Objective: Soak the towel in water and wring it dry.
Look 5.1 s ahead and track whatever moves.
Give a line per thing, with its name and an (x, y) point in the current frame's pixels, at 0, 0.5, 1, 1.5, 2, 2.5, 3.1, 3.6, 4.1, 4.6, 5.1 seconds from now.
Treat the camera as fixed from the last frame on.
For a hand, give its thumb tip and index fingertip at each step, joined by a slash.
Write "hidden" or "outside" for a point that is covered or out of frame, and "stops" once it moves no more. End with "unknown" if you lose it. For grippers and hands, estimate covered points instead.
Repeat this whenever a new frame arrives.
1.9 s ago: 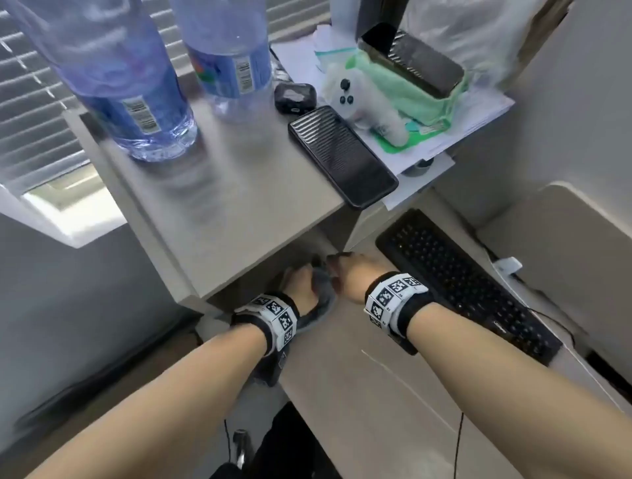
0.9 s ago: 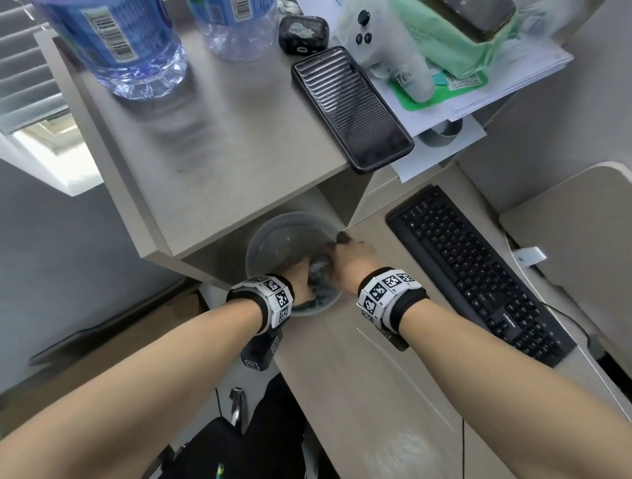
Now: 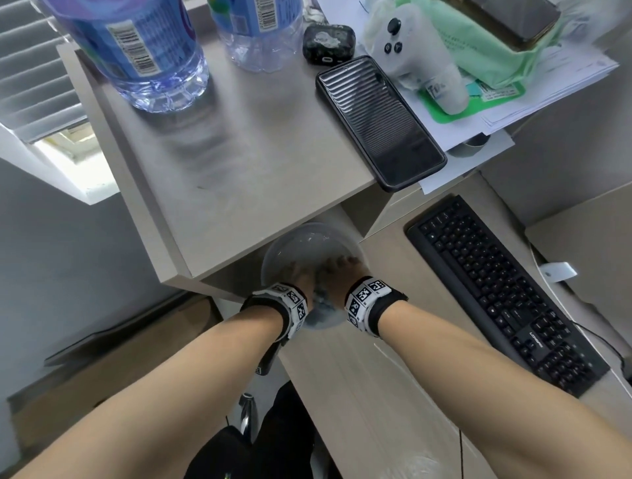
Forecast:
light blue towel: (321, 294) (321, 284) (320, 277) (332, 272) (326, 292) (335, 289) (335, 275) (334, 269) (331, 259) (326, 270) (318, 265)
left hand: (309, 294)/(307, 270) (321, 303)/(309, 262) (312, 288)/(310, 268) (300, 288)/(291, 278) (326, 271)/(329, 264) (314, 287)/(329, 276) (321, 289)/(319, 274) (328, 281)/(332, 256) (342, 294)/(337, 276) (328, 285)/(333, 268) (337, 264)/(343, 262)
right hand: (320, 294)/(318, 270) (327, 274)/(322, 262) (333, 263)/(330, 255) (375, 237)/(366, 233) (334, 288)/(336, 283) (359, 281)/(346, 272) (369, 289)/(364, 276) (330, 295)/(326, 270) (339, 269)/(336, 251) (340, 277)/(341, 258) (344, 277)/(330, 272)

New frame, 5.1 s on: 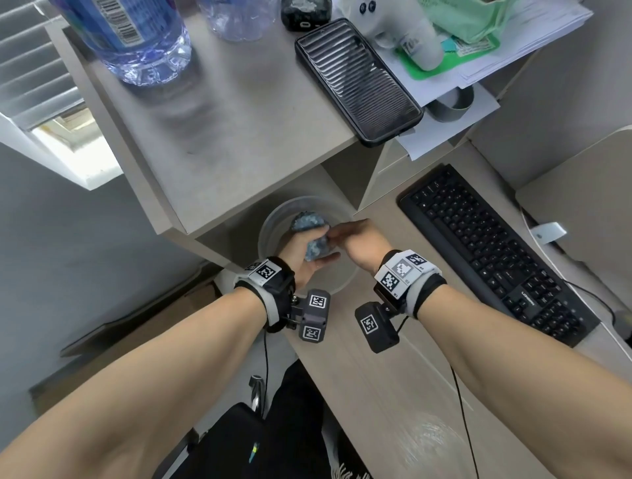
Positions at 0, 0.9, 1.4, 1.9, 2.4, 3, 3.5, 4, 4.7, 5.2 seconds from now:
light blue towel: (311, 234) (335, 245) (332, 242) (323, 242) (313, 244) (327, 253) hidden hidden (326, 254) (327, 251)
left hand: (330, 232)/(335, 230) (338, 275)/(335, 261) (322, 247)/(317, 234) (316, 246)/(314, 231) (322, 261)/(318, 259) (323, 250)/(316, 236) (324, 251)/(319, 247) (323, 257)/(321, 255) (319, 253)/(315, 243) (334, 251)/(323, 249)
right hand: (337, 244)/(323, 240) (344, 257)/(330, 241) (327, 215)/(321, 248) (322, 218)/(319, 235) (312, 224)/(317, 240) (321, 230)/(320, 236) (314, 222)/(318, 235) (309, 217)/(318, 234) (324, 228)/(318, 237) (311, 219)/(319, 230)

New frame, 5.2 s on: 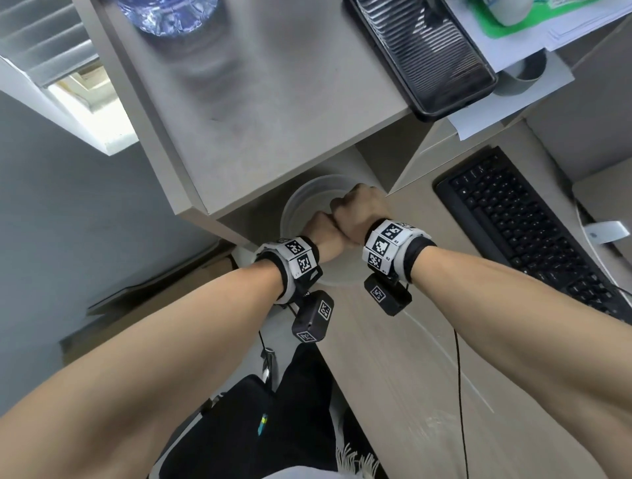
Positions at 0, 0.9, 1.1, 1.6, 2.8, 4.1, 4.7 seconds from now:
light blue towel: (354, 237) (357, 232) (354, 231) hidden (341, 212) (370, 239) (405, 243)
left hand: (362, 237)/(350, 234) (345, 227)/(343, 217) (339, 222)/(340, 213) (351, 233)/(350, 238) (353, 236)/(342, 219) (336, 190)/(350, 194) (363, 220)/(356, 231)
right hand: (339, 200)/(347, 214) (342, 195)/(342, 244) (353, 208)/(353, 217) (339, 197)/(348, 215) (344, 185)/(347, 207) (365, 215)/(359, 218) (404, 216)/(396, 228)

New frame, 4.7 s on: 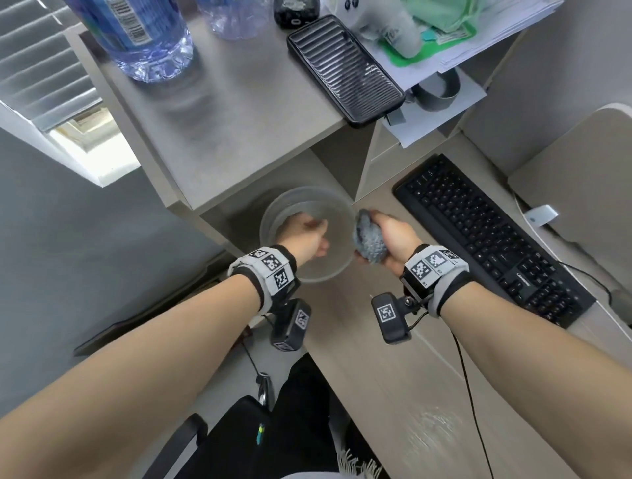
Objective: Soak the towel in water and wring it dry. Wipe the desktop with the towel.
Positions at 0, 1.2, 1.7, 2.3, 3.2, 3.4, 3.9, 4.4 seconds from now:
light blue towel: (368, 237) (311, 190) (366, 271) (405, 297) (387, 292) (399, 285) (399, 287) (389, 291)
clear round plastic basin: (308, 234) (266, 207) (260, 191) stops
left hand: (328, 219)/(324, 229) (302, 229)/(292, 217) (366, 260)/(353, 253) (396, 294)/(401, 267) (390, 318)/(385, 289) (394, 290)/(377, 286) (390, 287)/(383, 260) (386, 295)/(384, 277)
right hand: (364, 213)/(360, 225) (310, 170)/(304, 181) (382, 263)/(376, 246) (410, 296)/(416, 259) (402, 275)/(391, 282) (404, 281)/(400, 270) (415, 282)/(416, 266) (401, 297)/(401, 261)

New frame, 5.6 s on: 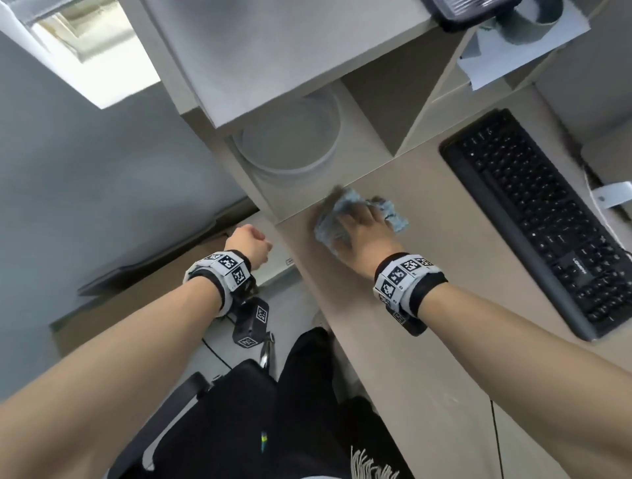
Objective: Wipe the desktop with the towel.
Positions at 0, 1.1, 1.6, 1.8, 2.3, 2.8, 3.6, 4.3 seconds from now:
light blue towel: (355, 215) (335, 221) (389, 208) (387, 236) (431, 171) (441, 201) (445, 245) (499, 257)
left hand: (270, 243)/(266, 240) (273, 235)/(279, 234) (272, 236)/(285, 239) (277, 235)/(282, 238) (277, 237)/(279, 243) (271, 241)/(281, 241) (275, 237)/(282, 239) (290, 249)/(302, 259)
right hand: (334, 241)/(337, 216) (318, 254)/(311, 224) (365, 233)/(366, 201) (383, 273)/(366, 233) (407, 197)/(411, 161) (426, 221)/(429, 197) (419, 272)/(428, 246) (470, 275)/(487, 246)

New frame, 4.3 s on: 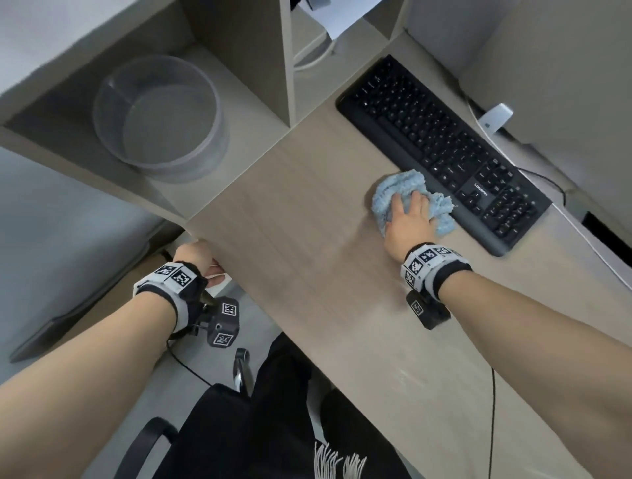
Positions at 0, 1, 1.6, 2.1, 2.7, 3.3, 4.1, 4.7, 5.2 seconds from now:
light blue towel: (410, 201) (287, 264) (292, 280) (363, 261) (427, 262) (456, 253) (335, 305) (314, 292) (316, 279)
left hand: (207, 246)/(221, 253) (203, 237)/(217, 257) (209, 259)/(221, 266) (226, 275)/(237, 282) (227, 273)/(234, 270) (219, 272)/(227, 267) (226, 271)/(229, 264) (225, 274)/(230, 267) (223, 272)/(229, 276)
right hand: (389, 225)/(398, 194) (303, 298)/(279, 272) (306, 322)/(282, 292) (352, 291)/(341, 258) (410, 287)/(411, 254) (429, 275)/(437, 240) (341, 340)/(315, 309) (317, 328)/(291, 295) (316, 310)/(295, 284)

